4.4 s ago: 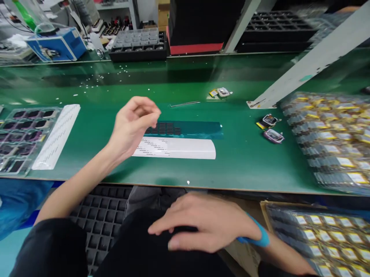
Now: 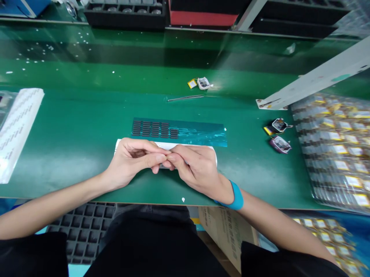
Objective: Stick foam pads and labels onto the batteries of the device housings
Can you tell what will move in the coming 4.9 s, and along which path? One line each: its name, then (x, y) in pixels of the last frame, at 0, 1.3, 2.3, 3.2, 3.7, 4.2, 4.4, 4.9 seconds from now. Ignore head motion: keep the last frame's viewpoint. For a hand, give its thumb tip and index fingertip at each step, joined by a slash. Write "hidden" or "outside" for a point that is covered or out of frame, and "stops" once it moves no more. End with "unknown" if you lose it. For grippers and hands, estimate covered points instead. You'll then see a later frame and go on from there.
left hand: (168, 157)/(168, 154) (162, 148)/(163, 150) (159, 145)/(158, 151) (155, 147)/(140, 147) (160, 148)/(131, 150) (154, 143)/(139, 151) (145, 136)/(141, 151) (144, 137)/(143, 153)
right hand: (167, 155)/(168, 167) (167, 154)/(178, 125) (170, 153)/(191, 118) (166, 153)/(159, 144) (172, 151)/(178, 153) (182, 141)/(193, 152) (197, 129)/(205, 153) (200, 129)/(203, 156)

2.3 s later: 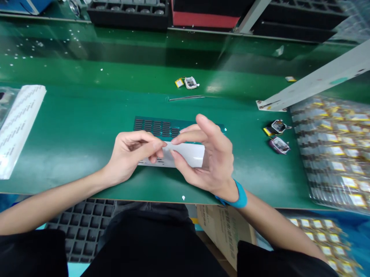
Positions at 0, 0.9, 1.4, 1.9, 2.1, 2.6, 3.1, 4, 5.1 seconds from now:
left hand: (162, 143)/(161, 149) (158, 145)/(143, 144) (163, 146)/(134, 147) (158, 141)/(142, 148) (149, 133)/(144, 149) (148, 135)/(146, 150) (170, 152)/(161, 157) (164, 146)/(172, 150) (161, 149)/(166, 162)
right hand: (173, 151)/(196, 116) (169, 151)/(162, 142) (175, 149)/(181, 151) (185, 139)/(195, 151) (200, 128)/(206, 151) (203, 127)/(205, 154) (172, 160)/(181, 143) (172, 149)/(181, 155) (172, 156)/(164, 160)

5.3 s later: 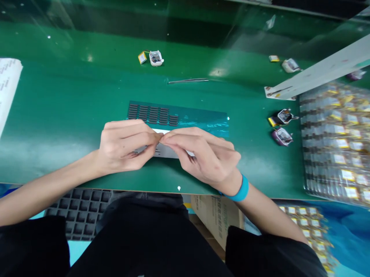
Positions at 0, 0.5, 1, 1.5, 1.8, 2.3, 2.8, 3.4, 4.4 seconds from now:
white device housing with yellow battery: (155, 58) (155, 58) (155, 58) (155, 58) (155, 58) (155, 58) (155, 58) (155, 58) (103, 24)
metal tweezers: (188, 81) (188, 81) (188, 81) (188, 81) (188, 81) (188, 81) (188, 81) (188, 81) (196, 72)
left hand: (154, 139)/(160, 153) (158, 140)/(155, 154) (168, 137)/(170, 141) (165, 136)/(162, 144) (158, 116)/(154, 141) (141, 104)/(157, 123) (153, 123)/(164, 118) (122, 80)/(128, 71) (126, 54)/(120, 45)
right hand: (170, 146)/(156, 146) (168, 149)/(156, 142) (173, 135)/(180, 113) (184, 118)/(178, 111) (188, 117)/(179, 108) (187, 110)/(184, 110) (190, 103)/(186, 105) (192, 86)/(187, 77) (190, 87)/(194, 78)

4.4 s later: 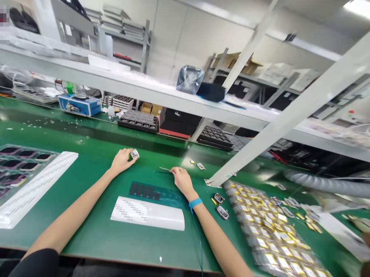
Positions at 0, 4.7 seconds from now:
metal tweezers: (169, 170) (190, 165)
right hand: (167, 174)/(169, 170) (179, 167)/(177, 169)

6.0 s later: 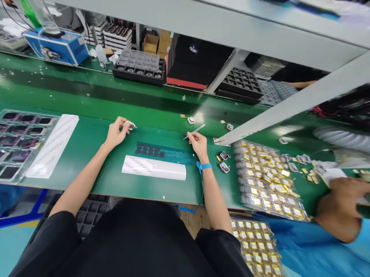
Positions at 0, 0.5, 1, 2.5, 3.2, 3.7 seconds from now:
white device housing with yellow battery: (131, 126) (138, 160) (143, 176) (143, 176) (153, 169) (147, 164)
metal tweezers: (194, 132) (205, 134) (171, 171) (170, 170) (175, 160) (172, 164)
left hand: (132, 122)/(127, 126) (138, 154)/(142, 152) (144, 175)/(149, 171) (144, 174)/(150, 171) (153, 166)/(157, 160) (148, 165)/(149, 155)
right hand: (187, 133)/(187, 134) (194, 133)/(194, 137) (161, 170)/(159, 173) (162, 168)/(161, 178) (166, 158)/(163, 162) (163, 161)/(160, 164)

